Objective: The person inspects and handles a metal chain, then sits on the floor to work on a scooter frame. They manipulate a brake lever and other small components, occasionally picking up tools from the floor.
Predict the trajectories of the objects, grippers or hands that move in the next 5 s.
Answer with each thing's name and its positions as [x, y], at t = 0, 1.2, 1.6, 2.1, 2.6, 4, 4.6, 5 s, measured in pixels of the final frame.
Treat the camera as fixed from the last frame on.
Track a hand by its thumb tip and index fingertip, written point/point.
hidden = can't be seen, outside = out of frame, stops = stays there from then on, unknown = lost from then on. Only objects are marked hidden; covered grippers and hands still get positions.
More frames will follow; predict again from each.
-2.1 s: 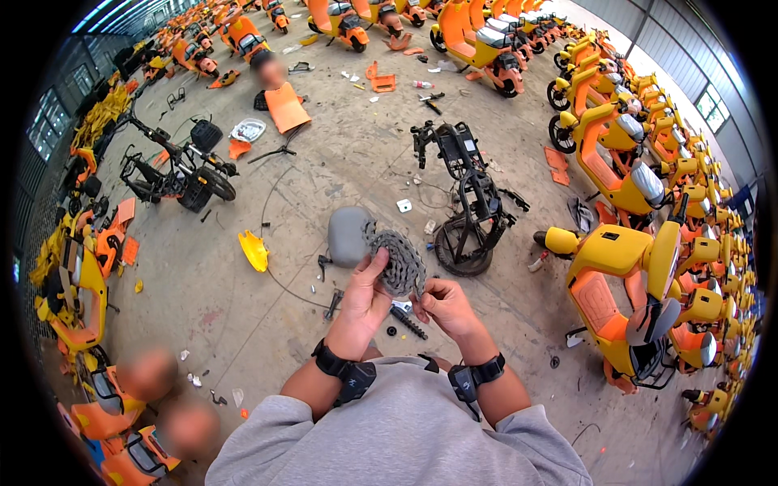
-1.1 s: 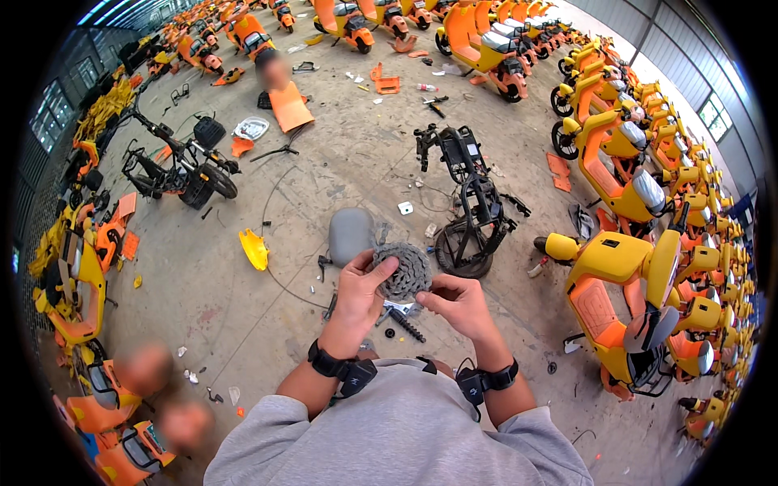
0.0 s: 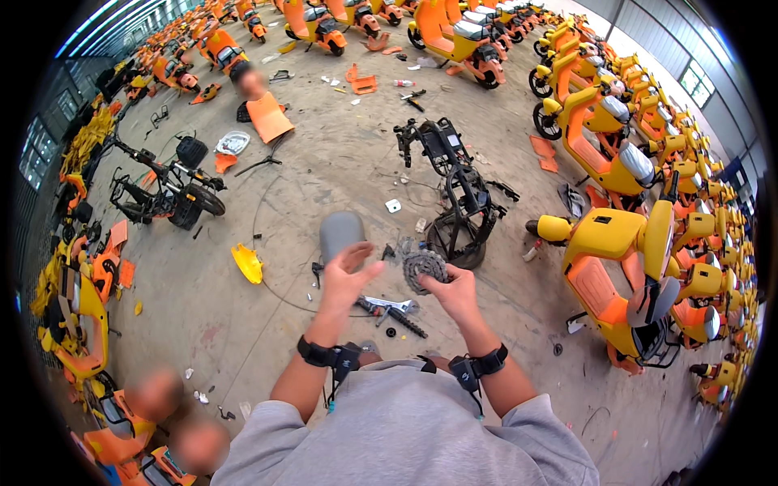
metal roller chain: [424, 270] hidden hidden [496, 324] [491, 405] [482, 398] [470, 270] [470, 270]
left hand: [376, 265]/[369, 249] [326, 335]/[323, 333] [316, 401]/[315, 405] [317, 373]/[314, 372] [310, 390]/[310, 392] [314, 375]/[314, 376] [319, 380]/[319, 382] [313, 380]/[313, 382]
right hand: [421, 279]/[426, 275] [490, 335]/[503, 335] [482, 330]/[497, 332] [483, 329]/[492, 333] [485, 408]/[494, 410] [489, 396]/[497, 397] [482, 381]/[483, 381] [472, 392]/[470, 397]

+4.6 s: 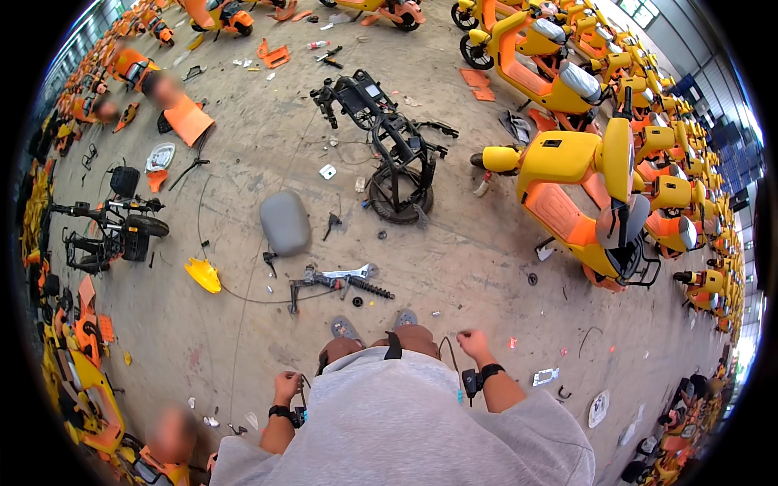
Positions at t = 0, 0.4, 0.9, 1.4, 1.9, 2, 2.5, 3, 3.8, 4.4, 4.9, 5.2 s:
left hand: [299, 374]/[300, 376] [293, 375]/[295, 377] [272, 380]/[274, 378] [247, 317]/[248, 317] [247, 160]/[245, 162] [255, 142]/[252, 144] [305, 116]/[303, 119] [324, 139]/[325, 144] [295, 106]/[294, 108] [300, 154]/[300, 156] [296, 124]/[299, 128] [308, 142]/[309, 145]
right hand: [458, 336]/[459, 334] [451, 349]/[451, 354] [431, 347]/[433, 343] [404, 287]/[405, 288] [401, 234]/[403, 231] [400, 220]/[402, 219] [375, 154]/[372, 156] [390, 160]/[386, 158] [360, 220]/[365, 216] [341, 254]/[345, 256] [355, 253]/[358, 254] [356, 251]/[362, 255]

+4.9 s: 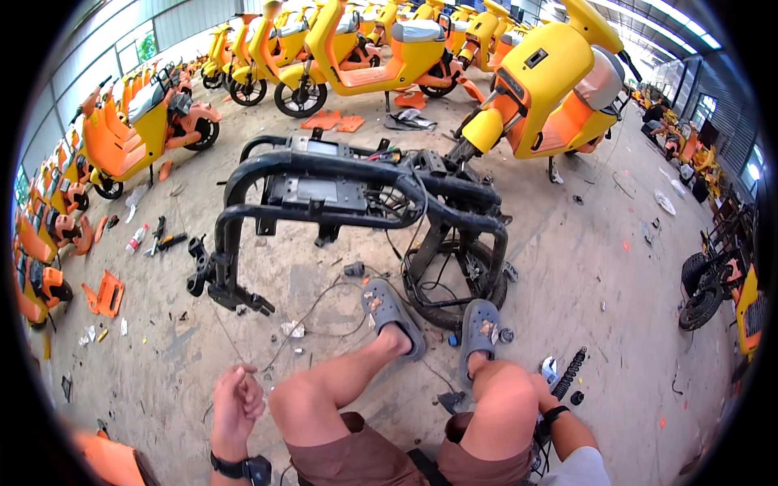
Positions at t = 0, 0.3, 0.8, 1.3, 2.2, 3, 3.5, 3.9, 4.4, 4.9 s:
black brake lever blade: [459, 416] [459, 416] [459, 416] [458, 411] [542, 422] [567, 402] [576, 430] [568, 423] [531, 336] [448, 327]
black brake lever housing with wire: [451, 400] [451, 400] [451, 400] [452, 395] [530, 412] [549, 418] [558, 420] [562, 414] [503, 324] [402, 348]
left hand: [240, 371]/[253, 373] [298, 375]/[309, 377] [353, 379]/[360, 381] [348, 364]/[355, 367] [335, 362]/[345, 362] [346, 356]/[353, 360] [337, 355]/[343, 359] [362, 352]/[366, 355] [419, 349]/[418, 340] [387, 356]/[382, 336]
right hand: [516, 384]/[516, 381] [499, 383]/[503, 378] [489, 407]/[495, 413] [482, 389]/[486, 409] [546, 425]/[549, 423] [567, 407]/[562, 407] [568, 425]/[567, 429] [567, 415]/[571, 418] [525, 332]/[528, 315] [421, 339]/[409, 322]

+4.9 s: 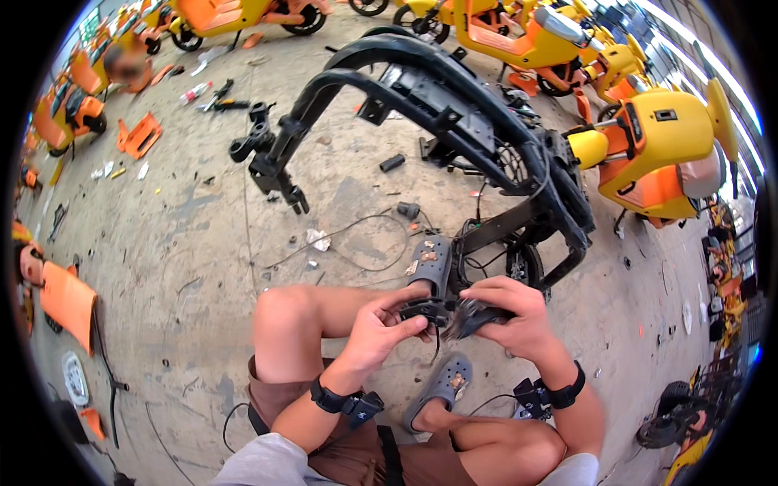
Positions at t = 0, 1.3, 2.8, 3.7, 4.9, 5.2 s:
black brake lever blade: [484, 316] [475, 328] [445, 340] [468, 322] [457, 346] [469, 352]
black brake lever housing with wire: [424, 312] [421, 327] [410, 326] [409, 317] [411, 328] [426, 334]
left hand: [426, 320]/[429, 294] [421, 339]/[422, 314] [413, 338]/[415, 317] [407, 319]/[405, 294] [417, 327]/[413, 305] [435, 337]/[434, 313]
right hand: [473, 320]/[473, 296] [460, 336]/[460, 317] [447, 344]/[447, 323] [459, 333]/[463, 294] [456, 353]/[443, 320] [451, 363]/[448, 332]

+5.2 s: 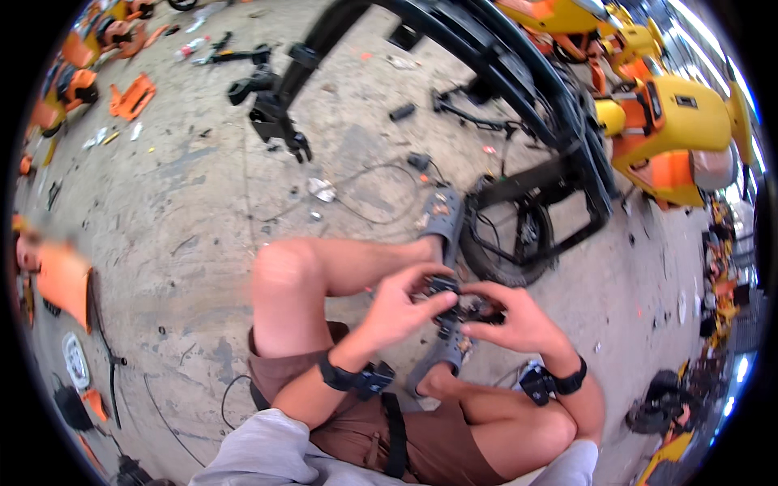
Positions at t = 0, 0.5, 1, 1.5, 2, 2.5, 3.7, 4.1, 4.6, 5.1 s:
black brake lever blade: [483, 316] [535, 272] [498, 363] [492, 364] [480, 354] [490, 353] [488, 360] stops
black brake lever housing with wire: [442, 295] [294, 245] [224, 290] [234, 250] [243, 292] hidden hidden hidden hidden [302, 300]
left hand: [453, 299]/[451, 273] [293, 272]/[236, 244] [228, 294]/[227, 283] [238, 253]/[234, 238] [255, 306]/[251, 292] [259, 294]/[255, 285] [335, 305]/[333, 296] [326, 300]/[325, 291] [306, 300]/[305, 291] [308, 305]/[307, 298]
right hand: [468, 329]/[465, 294] [517, 277]/[521, 267] [488, 367]/[493, 362] [483, 359]/[486, 359] [475, 353]/[481, 350] [509, 349]/[511, 347] [443, 451]/[441, 455] [404, 468]/[400, 476] [406, 463]/[403, 466] [436, 403]/[440, 401]

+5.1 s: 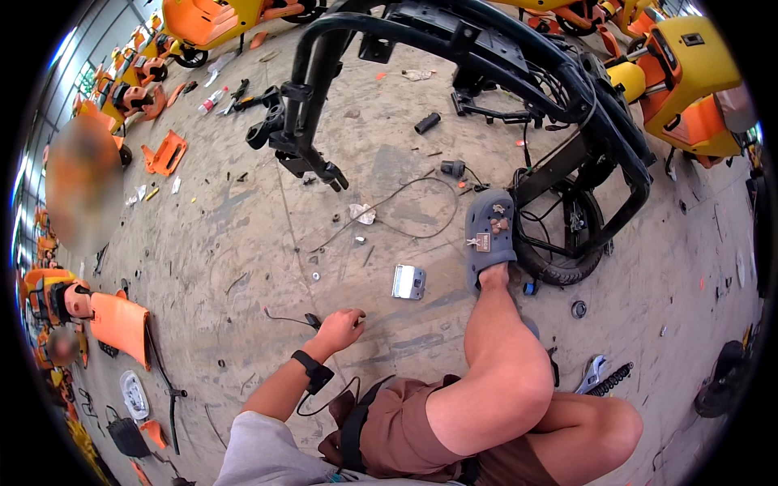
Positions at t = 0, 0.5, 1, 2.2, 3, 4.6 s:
black brake lever assembly with clamp: hidden hidden hidden [431, 481] [455, 484] [662, 262]
left hand: [364, 325]/[363, 319] [359, 318]/[360, 310] [602, 468]/[591, 480] [590, 474]/[584, 475] [589, 462]/[595, 477] [573, 319]/[598, 219]
right hand: [500, 413]/[504, 410] [516, 440]/[517, 439] [521, 474]/[520, 475] outside outside [714, 264]/[719, 249]

